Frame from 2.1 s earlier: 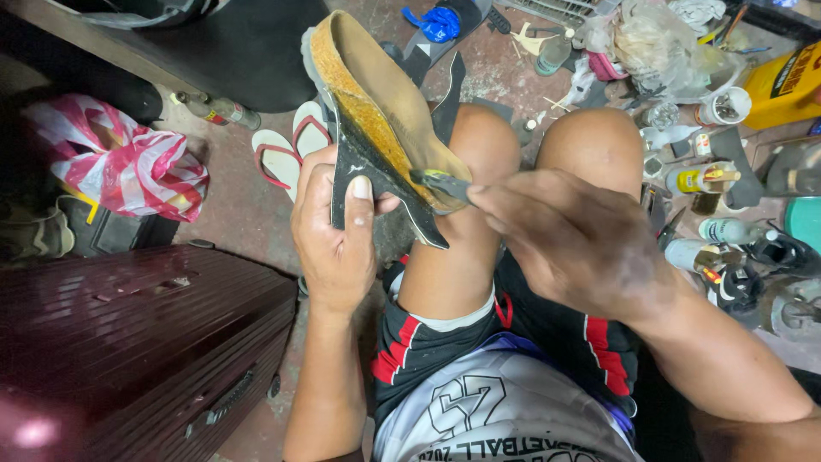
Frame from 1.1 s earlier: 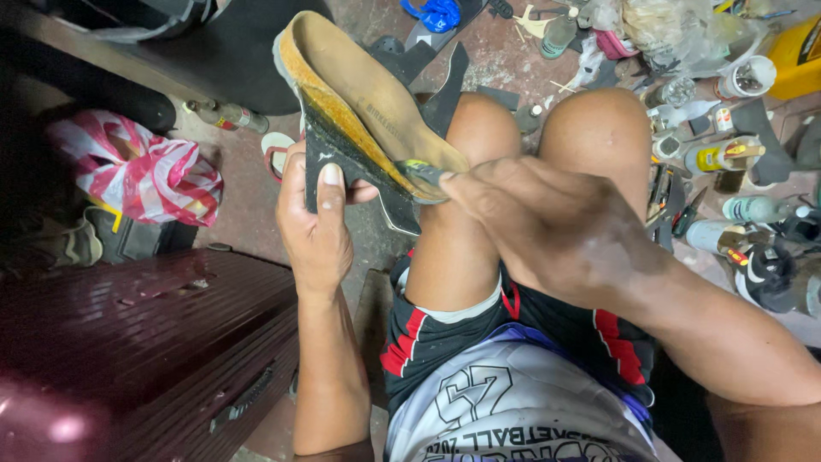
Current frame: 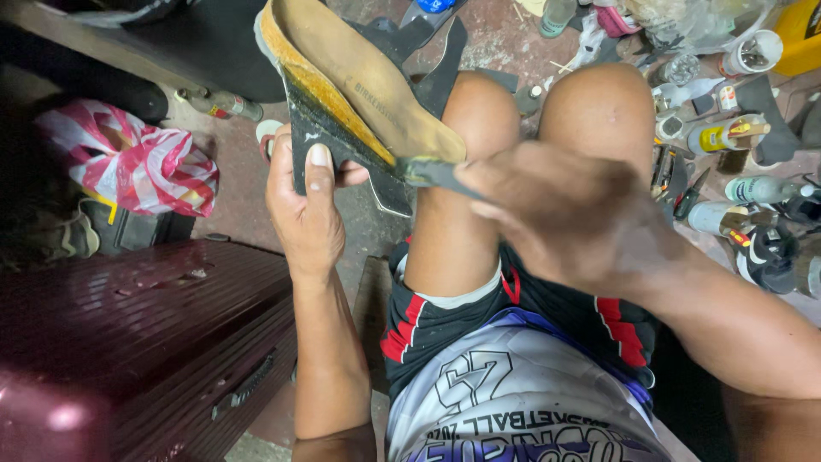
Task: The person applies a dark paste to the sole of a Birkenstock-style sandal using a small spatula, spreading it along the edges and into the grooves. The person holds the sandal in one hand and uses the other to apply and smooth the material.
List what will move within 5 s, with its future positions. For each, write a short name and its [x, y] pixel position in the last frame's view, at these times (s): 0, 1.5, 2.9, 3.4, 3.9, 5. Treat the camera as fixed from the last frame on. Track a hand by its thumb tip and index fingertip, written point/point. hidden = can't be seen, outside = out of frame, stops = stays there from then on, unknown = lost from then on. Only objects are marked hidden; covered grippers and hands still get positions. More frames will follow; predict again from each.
cork sandal with black straps: [355, 96] [356, 100] [345, 92] [344, 79] [352, 84] [341, 85]
small dark spatula: [436, 176] [419, 173] [382, 130] [355, 107] [369, 113] [342, 135]
left hand: [317, 147]/[330, 130] [316, 153]/[327, 133] [329, 151]/[337, 134] [344, 162]/[343, 135] [338, 163]/[343, 136] [314, 163]/[324, 137]
right hand: [481, 210]/[468, 168] [445, 180]/[451, 166] [413, 138]/[417, 119] [390, 116]/[392, 91] [404, 131]/[407, 107] [394, 168]/[367, 136]

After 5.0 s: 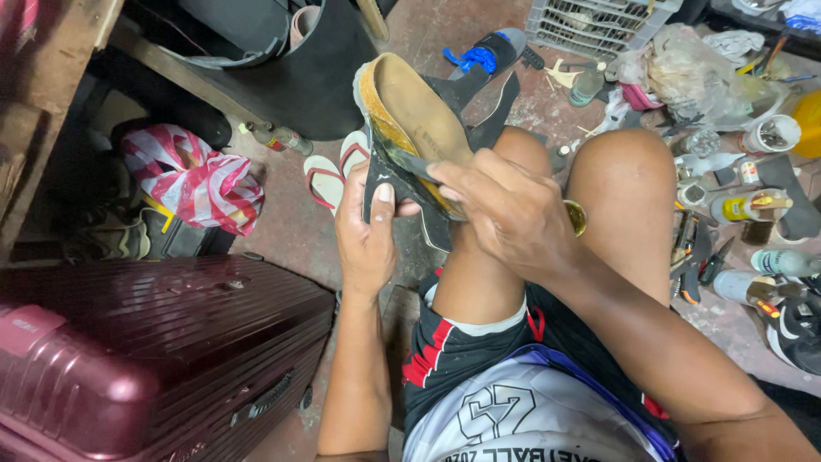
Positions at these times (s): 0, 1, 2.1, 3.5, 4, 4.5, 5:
cork sandal with black straps: [413, 128] [420, 142] [419, 152] [412, 195] [382, 223] [397, 199] [408, 145]
small dark spatula: [416, 166] [448, 215] [449, 222] [580, 236] [578, 290] [630, 225] [705, 171]
left hand: [383, 188]/[392, 168] [369, 184]/[378, 169] [365, 187]/[370, 174] [368, 217]/[360, 183] [353, 220]/[373, 195] [360, 203]/[361, 174] [372, 181]/[366, 145]
right hand: [453, 196]/[437, 167] [479, 246]/[464, 221] [475, 252]/[464, 229] [612, 252]/[610, 235] [622, 288]/[614, 273] [662, 243]/[647, 205] [703, 218]/[671, 225]

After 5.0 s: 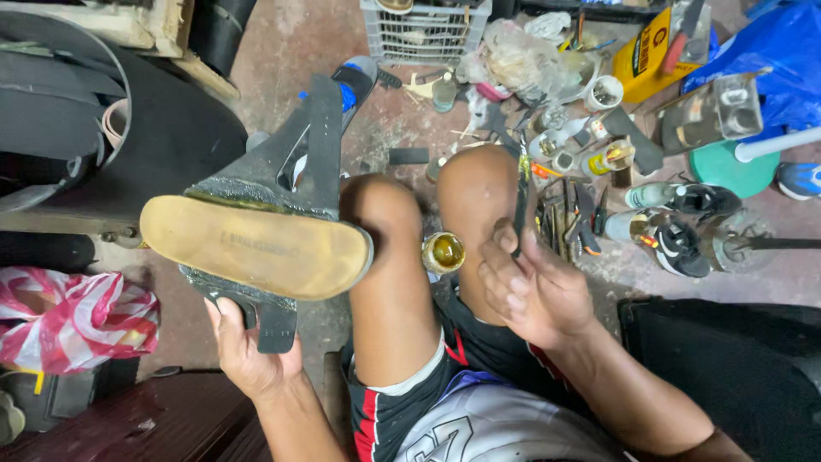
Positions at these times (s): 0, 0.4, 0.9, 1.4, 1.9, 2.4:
cork sandal with black straps: [257, 244] [329, 216] [402, 210] [466, 168] [604, 123] [644, 133]
small dark spatula: [522, 199] [534, 185] [559, 190] [601, 182] [704, 185] [717, 190]
small glass jar of glue: [444, 253] [444, 253] [444, 253] [444, 253] [443, 261] [414, 270]
left hand: [225, 302]/[212, 259] [290, 285]/[275, 238] [361, 289]/[355, 247] [447, 322]/[388, 238] [462, 286]/[443, 224] [439, 291]/[404, 239]
right hand: [535, 241]/[514, 253] [517, 241]/[499, 220] [520, 243]/[525, 233] [566, 216]/[569, 200] [660, 187]/[666, 174] [677, 168]/[683, 167]

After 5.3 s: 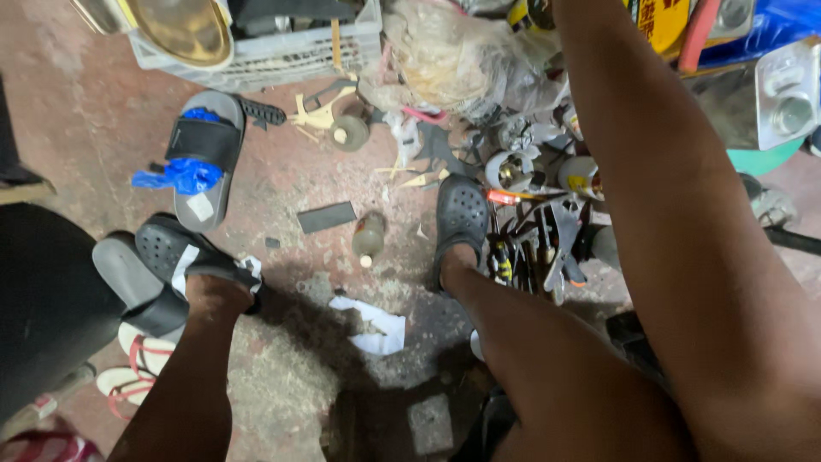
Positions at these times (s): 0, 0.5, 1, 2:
small dark spatula: hidden hidden [628, 60] outside
left hand: [276, 239]/[248, 256] [277, 246]/[250, 251] [264, 272]/[248, 272] outside

